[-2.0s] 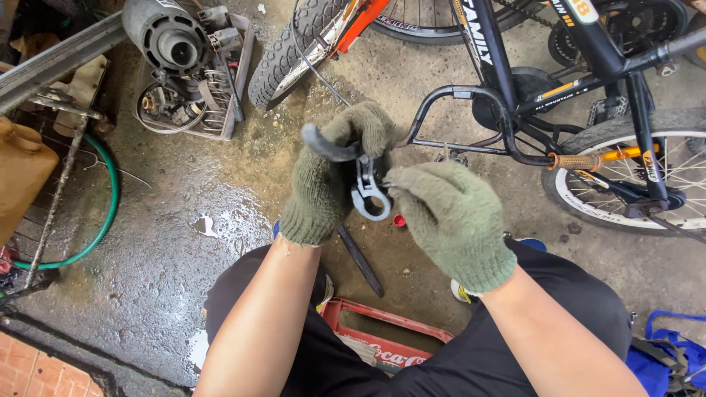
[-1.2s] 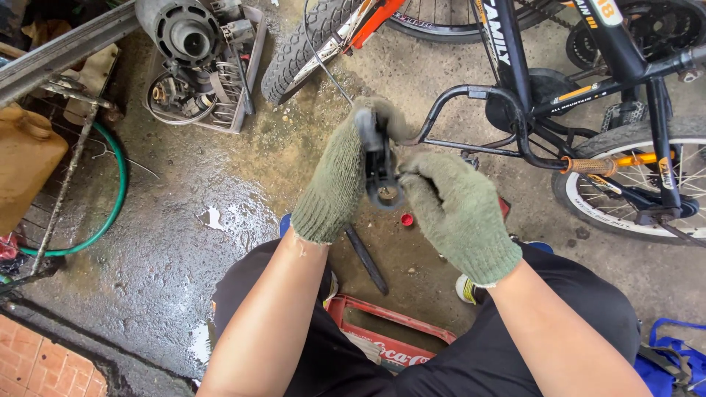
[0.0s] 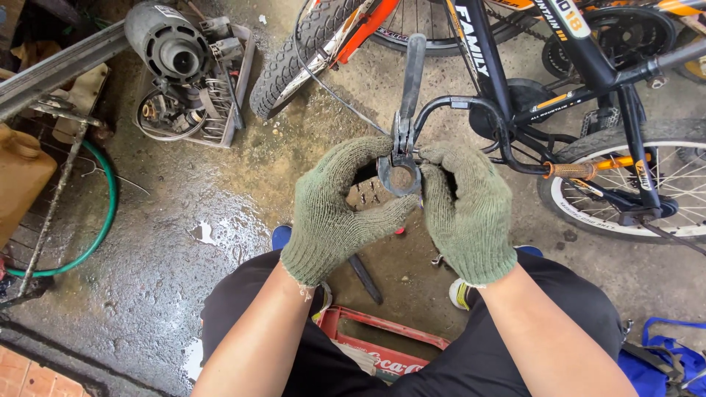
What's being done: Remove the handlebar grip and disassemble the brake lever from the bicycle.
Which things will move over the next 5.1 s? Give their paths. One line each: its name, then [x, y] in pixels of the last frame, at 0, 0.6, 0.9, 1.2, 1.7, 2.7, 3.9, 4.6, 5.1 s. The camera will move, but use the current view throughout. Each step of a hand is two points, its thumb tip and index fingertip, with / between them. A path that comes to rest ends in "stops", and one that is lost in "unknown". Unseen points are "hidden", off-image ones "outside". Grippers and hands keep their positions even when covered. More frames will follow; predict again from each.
grey bicycle brake lever with cable: [403, 141] [404, 140] [408, 137] [406, 136] [407, 137] [406, 150] [338, 131] stops
small rusty clamp bolt: hidden hidden hidden hidden hidden [388, 163] [420, 140] [388, 131] [355, 141]
thin metal rod: hidden [453, 146] [478, 148] [486, 148] hidden hidden hidden hidden hidden
left hand: [412, 201]/[387, 148] [409, 191]/[383, 128] [405, 180]/[386, 124] [402, 177]/[379, 118] [412, 184]/[387, 125] [381, 165]/[403, 130] [341, 165]/[322, 128] [291, 122]/[313, 109] [310, 127]/[318, 117]
right hand: [435, 165]/[426, 153] [412, 178]/[410, 162] [412, 179]/[408, 158] [406, 179]/[405, 159] [423, 177]/[419, 157] [436, 163]/[424, 140] [435, 149]/[424, 138] [403, 145]/[401, 133] [368, 158]/[367, 147]

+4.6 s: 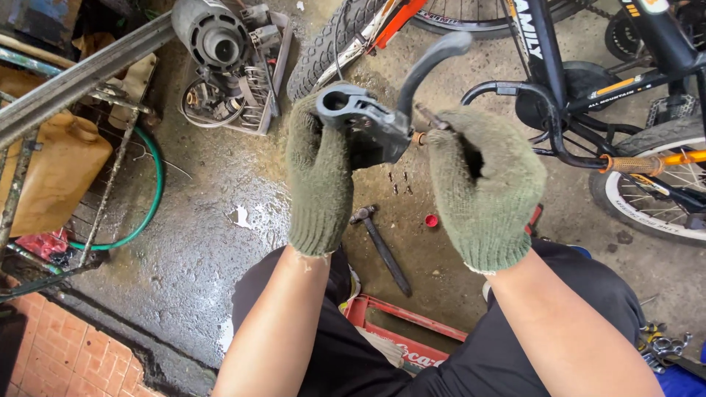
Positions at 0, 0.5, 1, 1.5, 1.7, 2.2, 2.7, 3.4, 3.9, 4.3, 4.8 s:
grey bicycle brake lever with cable: [381, 121] [382, 116] [394, 106] [398, 104] [398, 105] [403, 108] [415, 114] [430, 134] [439, 138] [426, 141] [400, 119]
small rusty clamp bolt: [430, 116] [393, 127] [399, 121] [403, 119] [401, 121] [406, 124] hidden hidden hidden hidden hidden
left hand: [328, 106]/[351, 93] [348, 111]/[355, 101] [368, 106]/[369, 99] [376, 106]/[377, 104] [377, 105]/[378, 101] [384, 113]/[382, 106] [391, 108]/[389, 101] [401, 145]/[398, 110] [422, 175]/[408, 116] [410, 168]/[406, 113] [376, 134]/[381, 110]
right hand: [445, 131]/[444, 119] [407, 145]/[406, 133] [408, 132]/[411, 121] [410, 131]/[410, 121] [404, 135]/[409, 123] [408, 134]/[411, 126] [418, 136]/[432, 86] [421, 170]/[436, 109] [444, 148]/[449, 111] [439, 145]/[437, 113] [417, 154]/[428, 126]

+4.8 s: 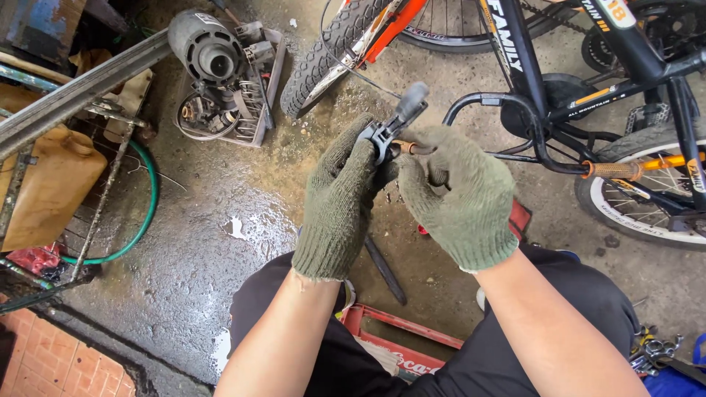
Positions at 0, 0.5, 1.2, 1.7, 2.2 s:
grey bicycle brake lever with cable: [390, 128] [387, 127] [436, 123] [463, 141] [420, 131]
small rusty clamp bolt: hidden hidden [410, 140] [433, 168] hidden
thin metal rod: hidden [499, 215] hidden hidden [420, 211]
left hand: [368, 143]/[373, 120] [373, 141]/[371, 121] [409, 168]/[370, 113] [430, 178]/[419, 140] [390, 147]/[385, 120]
right hand: [407, 161]/[417, 134] [401, 156]/[405, 140] [418, 156]/[420, 144] [431, 163]/[428, 156] [427, 153]/[416, 141]

